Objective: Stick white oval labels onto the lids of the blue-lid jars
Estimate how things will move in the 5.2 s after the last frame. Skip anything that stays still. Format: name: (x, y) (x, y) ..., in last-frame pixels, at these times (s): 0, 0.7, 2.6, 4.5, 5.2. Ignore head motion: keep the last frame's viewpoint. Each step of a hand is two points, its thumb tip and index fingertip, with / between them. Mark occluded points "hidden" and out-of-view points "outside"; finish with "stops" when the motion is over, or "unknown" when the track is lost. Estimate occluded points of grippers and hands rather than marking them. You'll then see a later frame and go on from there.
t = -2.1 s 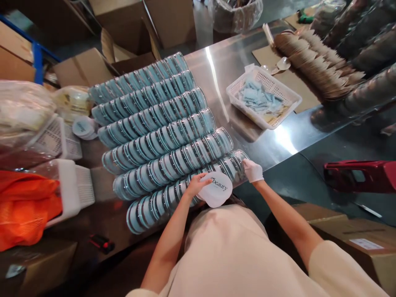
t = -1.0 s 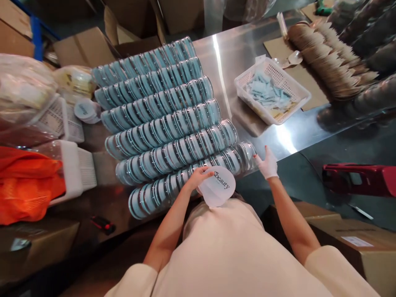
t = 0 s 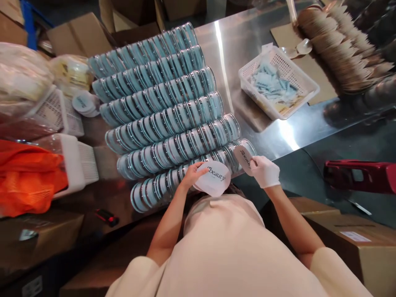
stack of white oval labels: (213, 178) (211, 174) (201, 181) (190, 185) (178, 195)
left hand: (209, 170)/(209, 166) (207, 167)/(207, 164) (198, 173)/(199, 169) (187, 174)/(189, 171) (175, 187)/(181, 179)
right hand: (253, 160)/(251, 160) (237, 160)/(233, 160) (222, 167)/(221, 163) (210, 170)/(209, 179) (213, 177)/(213, 176)

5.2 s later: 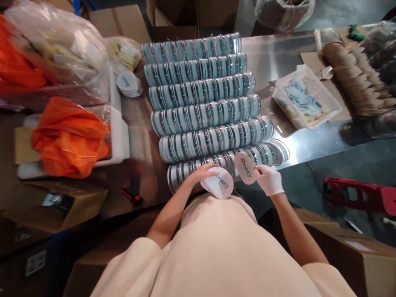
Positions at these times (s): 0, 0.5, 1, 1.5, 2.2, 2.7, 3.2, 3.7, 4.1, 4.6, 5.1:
stack of white oval labels: (218, 182) (215, 177) (214, 177) (214, 176) (209, 183) (202, 181) (203, 180) (200, 184) (193, 193) (185, 183) (186, 184)
white oval label: (246, 167) (237, 164) hidden hidden hidden hidden hidden hidden hidden hidden hidden
white oval label: hidden hidden hidden hidden (219, 177) (229, 174) (224, 168) hidden hidden hidden hidden
white oval label: hidden hidden hidden hidden hidden hidden hidden (210, 176) (219, 174) (214, 172) (215, 171)
left hand: (218, 173)/(219, 168) (213, 166)/(213, 164) (214, 167)/(213, 164) (214, 167)/(213, 165) (212, 169)/(211, 170) (199, 173)/(200, 168) (199, 172)/(201, 167) (200, 171)/(201, 172) (189, 182)/(191, 178) (185, 174)/(186, 170) (185, 174)/(187, 170)
right hand: (257, 169)/(254, 169) (237, 164)/(236, 165) (235, 174)/(234, 173) (234, 172)/(233, 179) (228, 174)/(227, 172) (235, 173)/(235, 175) (224, 167)/(223, 168) (219, 174)/(218, 171) (229, 176)/(228, 177) (219, 170)/(220, 171) (214, 174)/(214, 172)

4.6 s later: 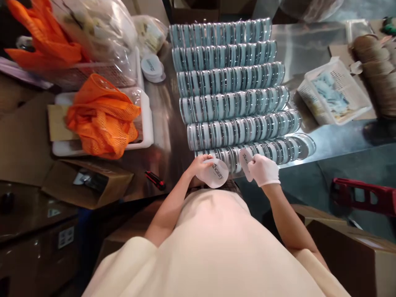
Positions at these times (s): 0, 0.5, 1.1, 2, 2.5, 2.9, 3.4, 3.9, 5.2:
stack of white oval labels: (213, 172) (215, 174) (211, 181) (208, 173) (207, 174) (200, 183) (196, 179) (195, 177) (184, 183)
white oval label: hidden hidden (223, 173) (228, 161) hidden hidden hidden hidden hidden
left hand: (214, 163)/(214, 160) (215, 163)/(214, 161) (213, 166)/(213, 165) (207, 163)/(208, 159) (208, 163)/(208, 161) (201, 170)/(202, 168) (195, 169)/(200, 160) (194, 168)/(197, 163) (192, 173)/(198, 161)
right hand: (253, 161)/(252, 162) (239, 166)/(237, 164) (233, 169)/(232, 168) (230, 161)/(230, 164) (224, 165)/(220, 169) (225, 172)/(225, 173) (223, 165)/(224, 166) unknown

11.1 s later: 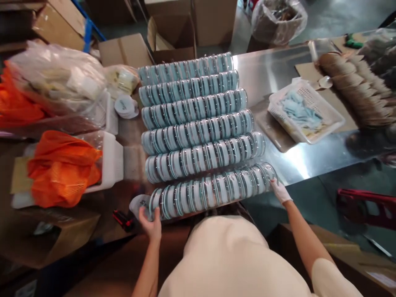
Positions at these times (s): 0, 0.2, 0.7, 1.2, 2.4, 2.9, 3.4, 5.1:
left hand: (158, 205)/(151, 203) (208, 197)/(198, 184) (263, 188)/(261, 170) (261, 187)/(262, 171) (252, 190)/(254, 172) (238, 192)/(238, 176) (239, 191)/(239, 175) (228, 194)/(227, 179)

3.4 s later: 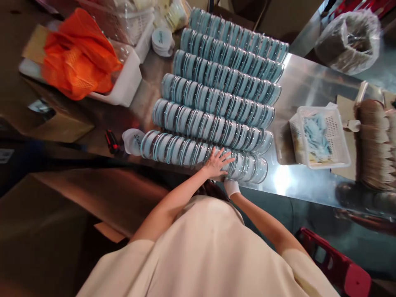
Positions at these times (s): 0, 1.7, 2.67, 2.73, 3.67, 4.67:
left hand: (227, 173)/(235, 160) (216, 170)/(222, 157) (207, 167)/(214, 155) (206, 167)/(214, 154) (196, 163)/(203, 151) (181, 159)/(189, 147)
right hand: (224, 186)/(226, 185) (215, 182)/(217, 180) (206, 179)/(209, 178) (206, 180)/(209, 179) (193, 176)/(195, 177) (185, 172)/(187, 173)

